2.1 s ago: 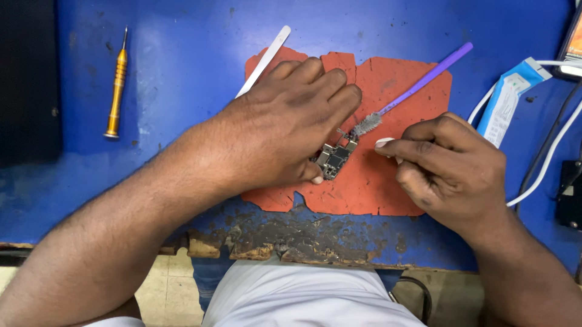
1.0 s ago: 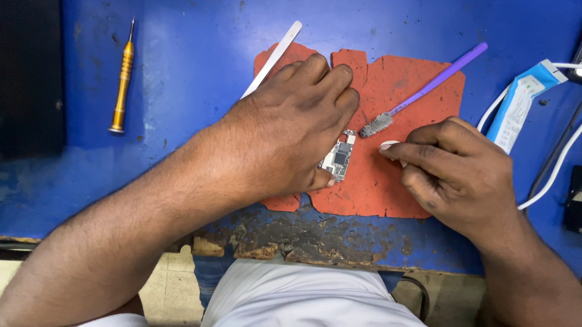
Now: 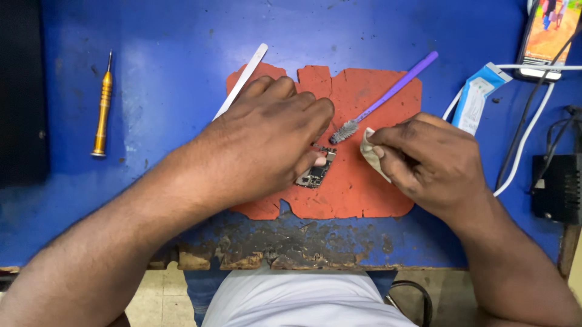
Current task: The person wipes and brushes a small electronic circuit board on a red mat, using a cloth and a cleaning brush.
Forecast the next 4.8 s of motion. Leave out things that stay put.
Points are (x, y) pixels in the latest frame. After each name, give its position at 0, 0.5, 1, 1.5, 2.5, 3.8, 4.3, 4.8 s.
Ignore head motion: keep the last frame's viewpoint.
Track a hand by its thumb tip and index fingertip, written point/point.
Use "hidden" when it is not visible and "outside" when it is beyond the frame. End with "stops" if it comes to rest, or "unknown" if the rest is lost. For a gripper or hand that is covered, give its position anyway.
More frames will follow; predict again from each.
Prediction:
small circuit board: (316, 169) (318, 150) (315, 154) (313, 162) (300, 182) stops
stained off-white cloth: (372, 153) (370, 150) (372, 145) (371, 146) (385, 131) hidden hidden hidden
left hand: (320, 163)/(317, 132) (322, 128)/(317, 113) (316, 125)/(322, 122) (311, 134)/(321, 130) (325, 132)/(346, 124) unknown
right hand: (377, 147)/(376, 138) (375, 146)/(384, 131) (365, 162)/(376, 130) (364, 163)/(368, 135) (403, 130)/(407, 105) (389, 152)/(393, 130) (373, 154)/(376, 148) (386, 146)/(406, 117)

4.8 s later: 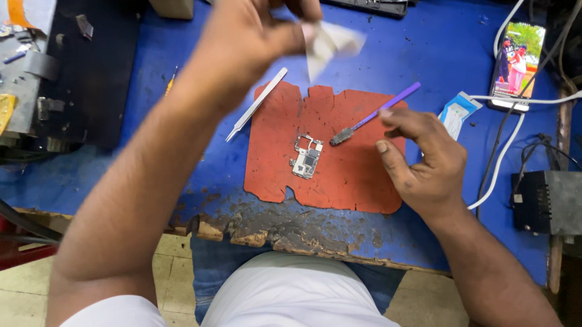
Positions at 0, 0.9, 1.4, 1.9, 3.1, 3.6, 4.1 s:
clean white cloth: (329, 45) (361, 135) (366, 134) (359, 136) (359, 124) (362, 135) (409, 158)
left hand: (311, 32)/(310, 11) (340, 139)/(366, 85) (351, 130)/(372, 101) (345, 114)/(363, 101) (357, 134)/(378, 95) (352, 131)/(378, 93) (353, 129)/(346, 113)
right hand: (378, 140)/(389, 115) (396, 127)/(389, 120) (367, 145)/(369, 123) (374, 142)/(368, 131) (392, 125)/(378, 108) (383, 134)/(379, 131) (426, 150)/(430, 144)

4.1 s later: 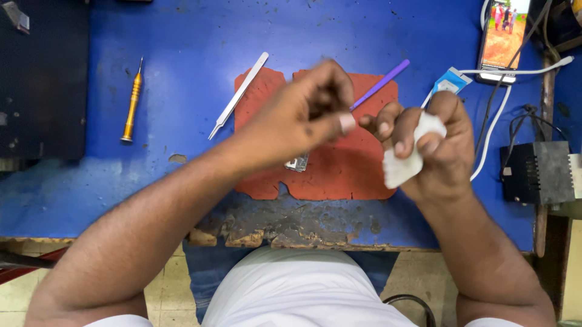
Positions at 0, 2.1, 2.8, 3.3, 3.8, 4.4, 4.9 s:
clean white cloth: (411, 153) hidden hidden (348, 41) (309, 153) stops
left hand: (348, 123)/(340, 105) (321, 83)/(330, 76) (323, 89)/(326, 85) (306, 95)/(320, 88) (298, 132)/(305, 124) (298, 134)/(308, 126) (296, 136)/(304, 130)

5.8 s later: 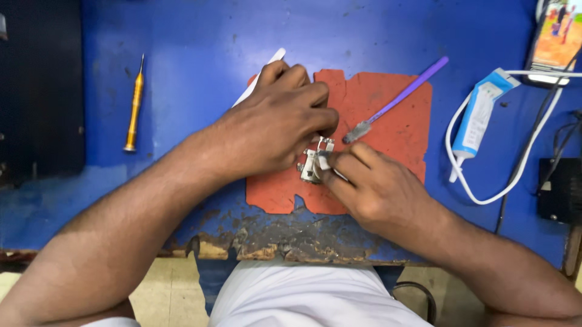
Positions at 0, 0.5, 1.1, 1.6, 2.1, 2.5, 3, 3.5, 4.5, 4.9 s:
clean white cloth: (324, 163) (322, 169) (324, 166) (326, 163) (325, 162) (325, 156) (324, 163) (322, 161) (363, 136) (361, 139)
right hand: (342, 190)/(324, 168) (338, 192)/(319, 171) (335, 191)/(318, 170) (335, 188)/(324, 166) (336, 185)/(324, 164) (342, 187)/(323, 162) (340, 186)/(323, 165) (342, 187)/(323, 164) (381, 149)/(363, 133) (380, 151)/(362, 136)

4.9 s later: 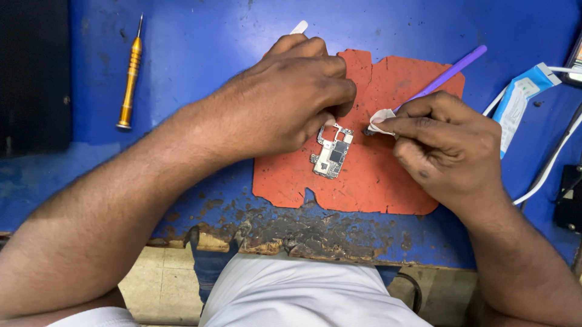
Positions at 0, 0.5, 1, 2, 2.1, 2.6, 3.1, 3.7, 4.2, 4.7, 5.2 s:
small circuit board: (332, 152) (332, 150) (335, 149) (334, 147) (334, 148) (335, 148) (335, 148) (344, 144) (340, 148) stops
clean white cloth: (383, 122) (381, 123) (382, 121) (380, 123) (381, 123) (381, 122) (373, 131) (338, 158) stops
left hand: (324, 119)/(335, 115) (312, 183)/(334, 113) (317, 167)/(329, 110) (314, 176)/(333, 105) (315, 177)/(334, 107) (316, 175)/(333, 107) (320, 183)/(335, 108) (317, 164)/(334, 106) (316, 171)/(330, 108) (317, 169)/(331, 105) (312, 167)/(331, 105)
right hand: (403, 137)/(385, 118) (401, 137)/(384, 119) (400, 131)/(384, 115) (399, 135)/(383, 117) (400, 135)/(383, 116) (403, 137)/(385, 118) (397, 146)/(376, 130) (355, 181)/(344, 151) (350, 177)/(338, 151) (350, 177)/(339, 153) (353, 180)/(341, 155)

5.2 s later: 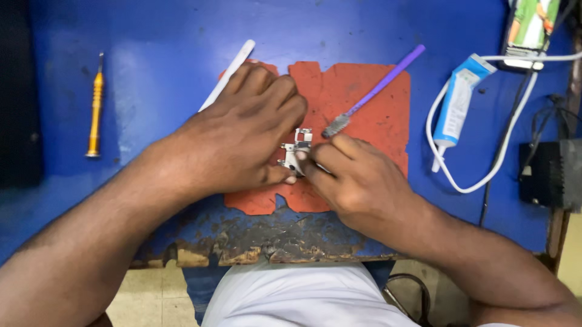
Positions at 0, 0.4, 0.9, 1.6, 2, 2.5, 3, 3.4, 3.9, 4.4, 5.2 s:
left hand: (282, 174)/(290, 114) (286, 174)/(289, 119) (287, 168)/(289, 116) (283, 170)/(290, 114) (286, 171)/(289, 116) (288, 162)/(290, 116) (281, 169)/(290, 115) (284, 172)/(293, 113) (281, 171)/(291, 111) (283, 168)/(290, 115) (280, 173)/(285, 118)

